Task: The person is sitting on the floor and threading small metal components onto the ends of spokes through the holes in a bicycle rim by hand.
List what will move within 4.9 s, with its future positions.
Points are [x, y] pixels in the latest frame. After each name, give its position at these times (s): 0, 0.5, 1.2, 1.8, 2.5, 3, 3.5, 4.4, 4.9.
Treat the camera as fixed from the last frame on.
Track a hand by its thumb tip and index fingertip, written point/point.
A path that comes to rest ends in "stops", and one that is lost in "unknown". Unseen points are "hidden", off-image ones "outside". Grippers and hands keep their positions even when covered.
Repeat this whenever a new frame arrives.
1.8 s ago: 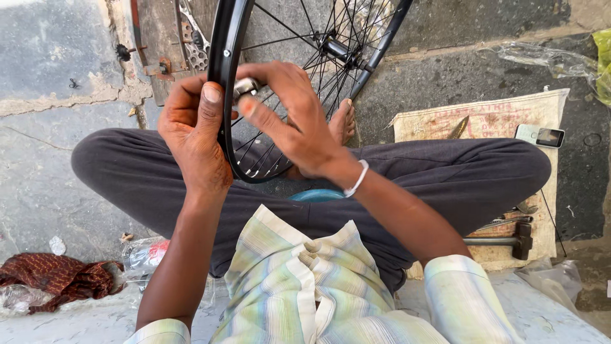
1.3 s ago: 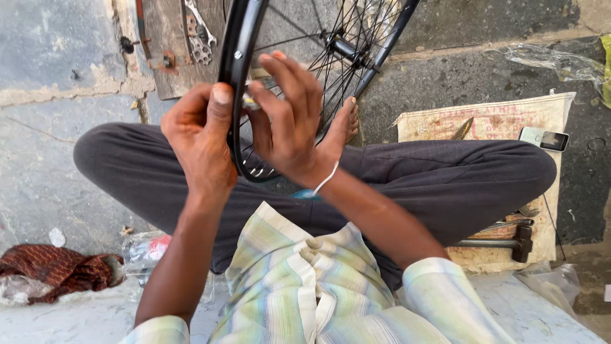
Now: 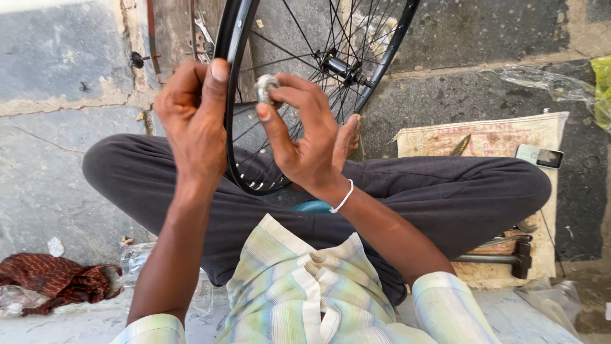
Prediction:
black spoked bicycle wheel: [329, 65] [339, 52] [348, 48] [351, 56] [337, 65] [337, 62] [332, 65] stops
small round metal spoke wrench: [266, 89] [236, 100] [238, 102] [240, 93] [293, 97] [249, 120] [255, 125] [256, 116] [251, 115]
left hand: [217, 69]/[215, 107] [205, 98]/[219, 101] [213, 101]/[219, 95] [222, 98]/[233, 92] [213, 69]/[232, 92] [222, 116]/[229, 118] [229, 118]/[241, 111] [226, 117]/[238, 108] [226, 111]/[242, 110]
right hand: [259, 107]/[271, 89] [249, 130]/[242, 100] [231, 100]/[230, 63] [238, 107]/[255, 100] [280, 109]/[301, 85] [250, 132]/[249, 109] [252, 129]/[253, 107] [250, 123]/[259, 111] [250, 132]/[258, 120]

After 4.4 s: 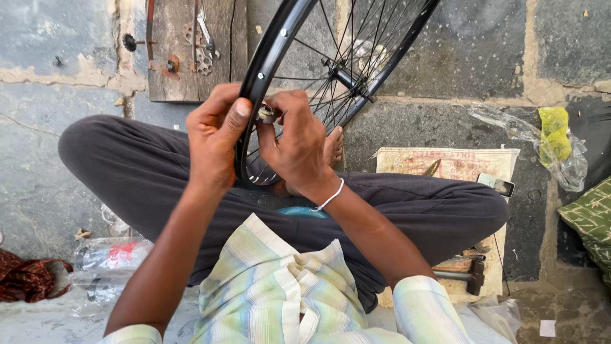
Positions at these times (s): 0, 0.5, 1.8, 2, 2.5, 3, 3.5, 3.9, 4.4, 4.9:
black spoked bicycle wheel: [340, 76] [341, 77] [349, 81] [351, 77] [362, 72] [359, 75] [353, 74] [349, 72] [349, 75] [351, 77]
small round metal spoke wrench: [267, 114] [266, 111] [269, 114] [270, 112] [274, 109] [271, 113] [293, 89] [259, 87] [257, 89] [262, 96]
left hand: [245, 108]/[254, 103] [243, 104]/[255, 107] [246, 107]/[254, 109] [247, 108]/[251, 116] [248, 109]/[260, 110] [241, 109]/[247, 112] [238, 59]/[244, 87] [228, 70]/[233, 85] [233, 78]/[237, 91] [236, 84]/[240, 88]
right hand: [259, 120]/[272, 109] [261, 127]/[273, 115] [265, 128]/[275, 106] [272, 131]/[274, 100] [274, 134]/[283, 111] [269, 113]/[276, 104] [286, 102]/[302, 82] [266, 104]/[265, 77] [246, 102]/[257, 60] [250, 101]/[265, 56]

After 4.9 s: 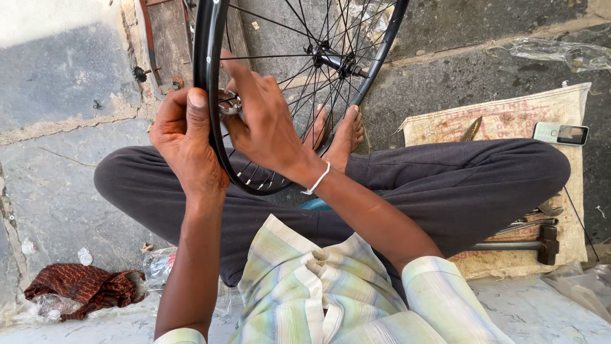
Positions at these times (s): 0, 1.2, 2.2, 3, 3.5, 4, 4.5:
black spoked bicycle wheel: [321, 59] [318, 59] [320, 52] [324, 56] [300, 69] [297, 63] [302, 61]
small round metal spoke wrench: [229, 102] [226, 106] [226, 101] [225, 107] [246, 106] [228, 118] [230, 123]
left hand: [194, 99]/[205, 100] [205, 95]/[215, 96] [192, 104]/[212, 100] [190, 105]/[212, 113] [189, 114]/[212, 133] [201, 120]/[212, 117] [201, 115]/[212, 111]
right hand: [219, 111]/[221, 60] [226, 117]/[233, 97] [233, 126]/[222, 102] [227, 130]/[233, 107] [243, 125]/[243, 100] [238, 132]/[232, 111] [228, 135]/[220, 107]

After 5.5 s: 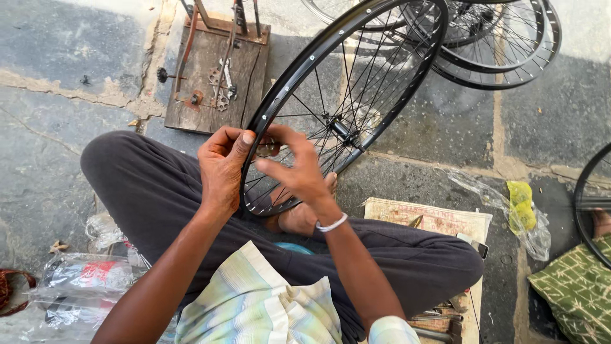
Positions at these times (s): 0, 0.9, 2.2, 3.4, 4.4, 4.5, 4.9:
black spoked bicycle wheel: [340, 124] [349, 126] stops
small round metal spoke wrench: [268, 147] [274, 144] [269, 127] [272, 124] [265, 128] [268, 130] [271, 126]
left hand: [249, 132]/[251, 137] [251, 137]/[260, 136] [246, 110]/[247, 116] [251, 114]/[251, 127] [250, 109]/[250, 120] [249, 110]/[250, 122] [252, 108]/[253, 118]
right hand: [260, 159]/[264, 138] [268, 160]/[282, 150] [275, 136]/[273, 125] [278, 126]/[271, 111] [259, 140]/[261, 115] [269, 143]/[272, 120] [262, 142]/[269, 115]

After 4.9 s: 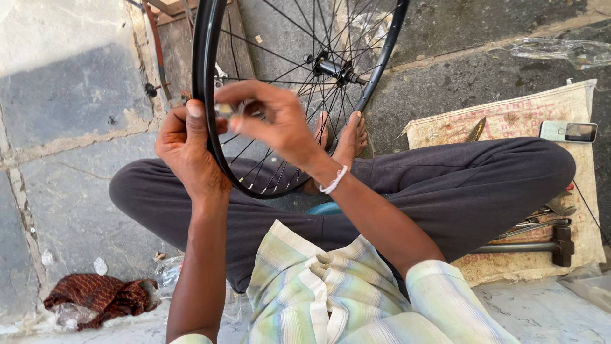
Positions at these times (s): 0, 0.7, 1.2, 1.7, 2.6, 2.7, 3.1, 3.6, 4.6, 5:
black spoked bicycle wheel: [319, 68] [321, 76] [319, 77] [324, 74] [323, 77] [322, 80] [317, 74] [306, 89] [319, 84] [312, 87]
small round metal spoke wrench: [227, 110] [228, 116] [229, 117] [236, 115] [236, 118] [234, 119] [231, 114] [252, 113] [249, 130] [242, 127]
left hand: [193, 102]/[208, 109] [198, 107]/[210, 115] [198, 110]/[211, 116] [210, 117]/[222, 108] [211, 113]/[224, 110] [205, 108]/[216, 112] [208, 110]/[220, 116] [208, 125]/[211, 110] [216, 128]/[229, 126] [217, 129]/[233, 130]
right hand: [226, 131]/[219, 100] [231, 127]/[225, 95] [226, 135]/[222, 107] [228, 127]/[239, 113] [227, 130]/[234, 114] [230, 128]/[237, 114] [232, 124]/[234, 104] [250, 132]/[259, 117] [246, 135]/[247, 114] [241, 144]/[234, 113]

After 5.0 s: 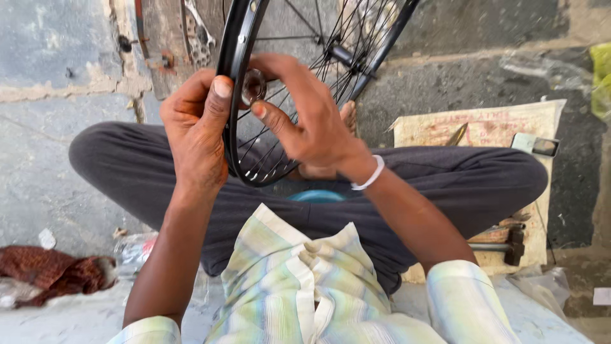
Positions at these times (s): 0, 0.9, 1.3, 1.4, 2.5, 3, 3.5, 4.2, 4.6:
small round metal spoke wrench: [252, 88] [255, 87] [281, 68] [263, 83] [248, 81] [275, 69] [273, 63] [269, 61] [263, 71]
left hand: [223, 87]/[237, 91] [215, 97]/[217, 93] [210, 96]/[218, 65] [213, 88]/[219, 61] [219, 75]/[228, 79] [275, 226]/[263, 186] [288, 277]/[288, 278] [301, 279]/[295, 272] [202, 89]/[204, 79]
right hand: [248, 107]/[244, 71] [240, 99]/[244, 74] [277, 77]/[283, 58] [259, 100]/[271, 71] [250, 95]/[251, 68] [275, 75]/[277, 56] [274, 71]/[274, 48] [273, 72]/[272, 43] [271, 74]/[263, 61]

